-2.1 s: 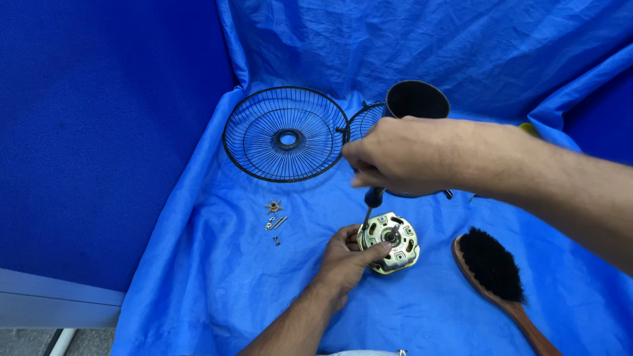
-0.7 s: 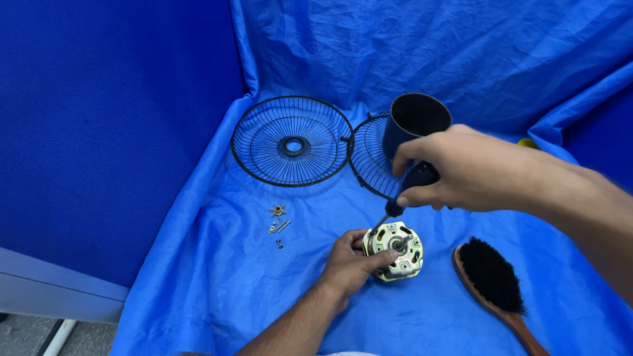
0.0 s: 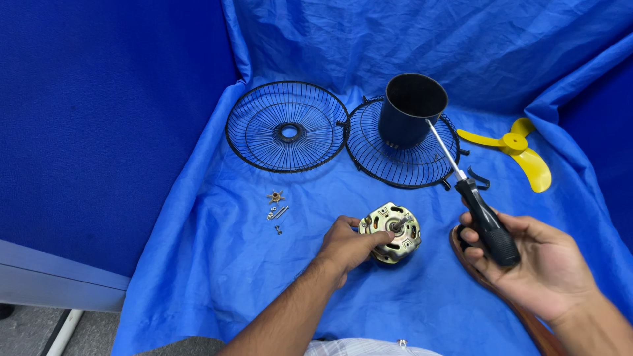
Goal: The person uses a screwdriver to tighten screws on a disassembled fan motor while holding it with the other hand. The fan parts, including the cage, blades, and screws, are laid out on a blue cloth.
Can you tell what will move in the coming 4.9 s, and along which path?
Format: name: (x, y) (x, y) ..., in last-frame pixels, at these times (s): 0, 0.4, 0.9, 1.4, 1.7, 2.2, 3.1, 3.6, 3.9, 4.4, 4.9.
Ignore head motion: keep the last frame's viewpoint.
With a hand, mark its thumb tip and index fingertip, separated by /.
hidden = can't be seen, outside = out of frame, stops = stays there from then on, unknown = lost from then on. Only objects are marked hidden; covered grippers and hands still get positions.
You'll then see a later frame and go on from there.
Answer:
black-handled screwdriver: (469, 194) (480, 237) (425, 232) stops
long silver bolt: (279, 212) (279, 212) (279, 212) (284, 208) (285, 205) (313, 206) (373, 208) hidden hidden hidden hidden
left hand: (392, 237)/(361, 226) (384, 241)/(359, 244) (292, 214)/(287, 211) (281, 214)/(279, 206) (281, 210)/(280, 207) (325, 198)/(327, 186) (371, 211)/(379, 202) (353, 204)/(358, 188) (366, 214)/(366, 221) (342, 211)/(341, 210) (268, 216)/(266, 208)
right hand: (502, 215)/(467, 208) (450, 233)/(455, 242) (389, 240)/(413, 208) (391, 242)/(405, 217) stops

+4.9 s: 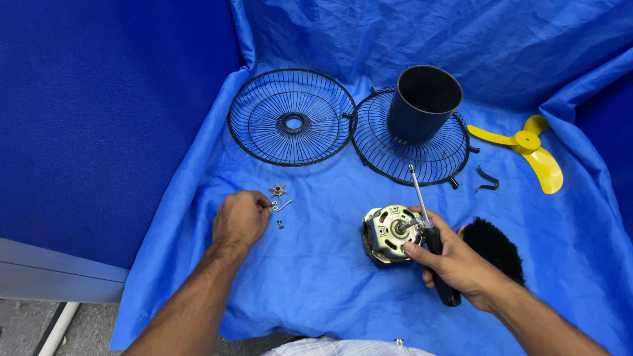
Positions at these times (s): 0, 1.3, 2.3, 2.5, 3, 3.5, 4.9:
black-handled screwdriver: (432, 235) (431, 237) (430, 238) (429, 238) (430, 239) (429, 236) (412, 204)
small silver nut: (270, 207) (361, 221) hidden hidden hidden hidden hidden
left hand: (269, 211)/(268, 203) (357, 216)/(361, 219) (362, 217)/(371, 217) (361, 213)/(372, 217) (373, 212)/(368, 220) (365, 210)/(370, 220) (362, 212)/(366, 218)
right hand: (397, 244)/(406, 216) (397, 246)/(408, 216) (395, 246)/(405, 217) (395, 247)/(405, 217) (395, 246)/(406, 217) (396, 250)/(411, 216) (424, 216)/(427, 196)

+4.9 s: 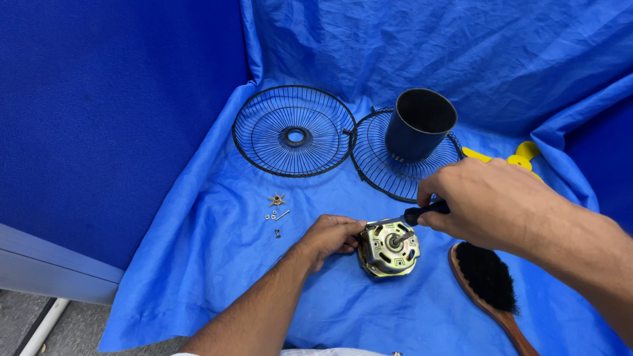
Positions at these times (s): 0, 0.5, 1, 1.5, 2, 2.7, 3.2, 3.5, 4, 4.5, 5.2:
black-handled screwdriver: (415, 215) (402, 207) (421, 204) (413, 203) (398, 205) (388, 205) (389, 203) (396, 199) (388, 205) (398, 201) (387, 200)
right hand: (427, 227)/(430, 208) (419, 210)/(408, 201) (441, 213)/(428, 187) (437, 209)/(416, 190) (420, 212)/(394, 187) (393, 205)/(375, 181) (396, 200)/(382, 176) (400, 190)/(406, 163) (386, 199)/(387, 170) (398, 182)/(401, 162) (386, 187)/(388, 157)

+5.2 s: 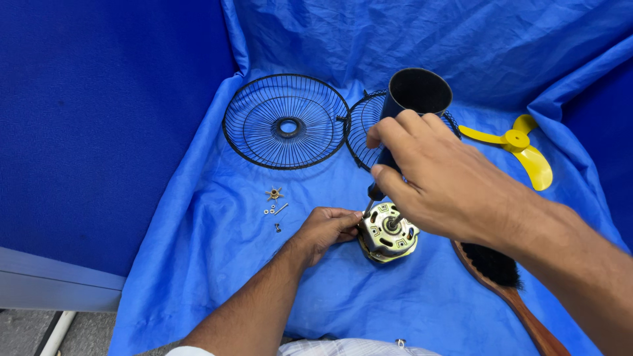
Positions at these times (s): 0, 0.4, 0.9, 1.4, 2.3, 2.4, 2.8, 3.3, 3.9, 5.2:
black-handled screwdriver: (379, 188) (386, 184) (384, 192) (391, 190) (380, 193) (375, 195) (378, 193) (383, 187) (387, 186) (397, 195)
right hand: (377, 174)/(377, 144) (382, 171)/(392, 138) (376, 189)/(377, 161) (400, 181)/(396, 146) (385, 195)/(364, 163) (381, 202)/(363, 175) (375, 196)/(368, 159) (392, 180)/(365, 158) (400, 181)/(378, 166) (408, 192)/(385, 165)

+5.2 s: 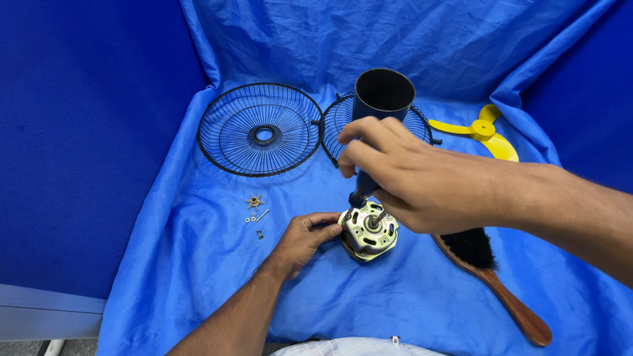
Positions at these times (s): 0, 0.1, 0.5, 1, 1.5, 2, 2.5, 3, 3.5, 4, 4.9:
black-handled screwdriver: (359, 197) (350, 197) (346, 191) (357, 180) (359, 186) (366, 188) (361, 182) (360, 183) (360, 182) (364, 182) (364, 185)
right hand: (370, 193)/(344, 169) (349, 204)/(332, 187) (357, 184)/(328, 157) (352, 163)/(377, 134) (351, 171)/(373, 150) (366, 175)/(380, 159) (343, 197)/(338, 177) (351, 200)/(343, 183) (355, 189)/(340, 166) (363, 183)/(349, 149) (350, 183)/(356, 158)

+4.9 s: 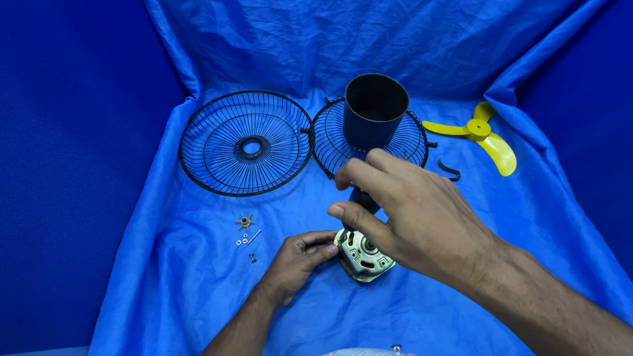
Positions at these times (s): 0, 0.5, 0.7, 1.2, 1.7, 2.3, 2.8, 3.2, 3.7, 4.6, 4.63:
black-handled screwdriver: (354, 215) (356, 217) (349, 215) (339, 208) (351, 207) (344, 214) (350, 207) (346, 217) (345, 226) (357, 211) (354, 213)
right hand: (339, 215)/(344, 184) (346, 209)/(357, 184) (337, 207)/(321, 172) (318, 218)/(318, 182) (324, 207)/(325, 184) (323, 186)/(352, 175) (339, 181)/(355, 160) (337, 210)/(333, 183) (344, 231)/(346, 207) (353, 196)/(378, 177) (352, 200)/(368, 177)

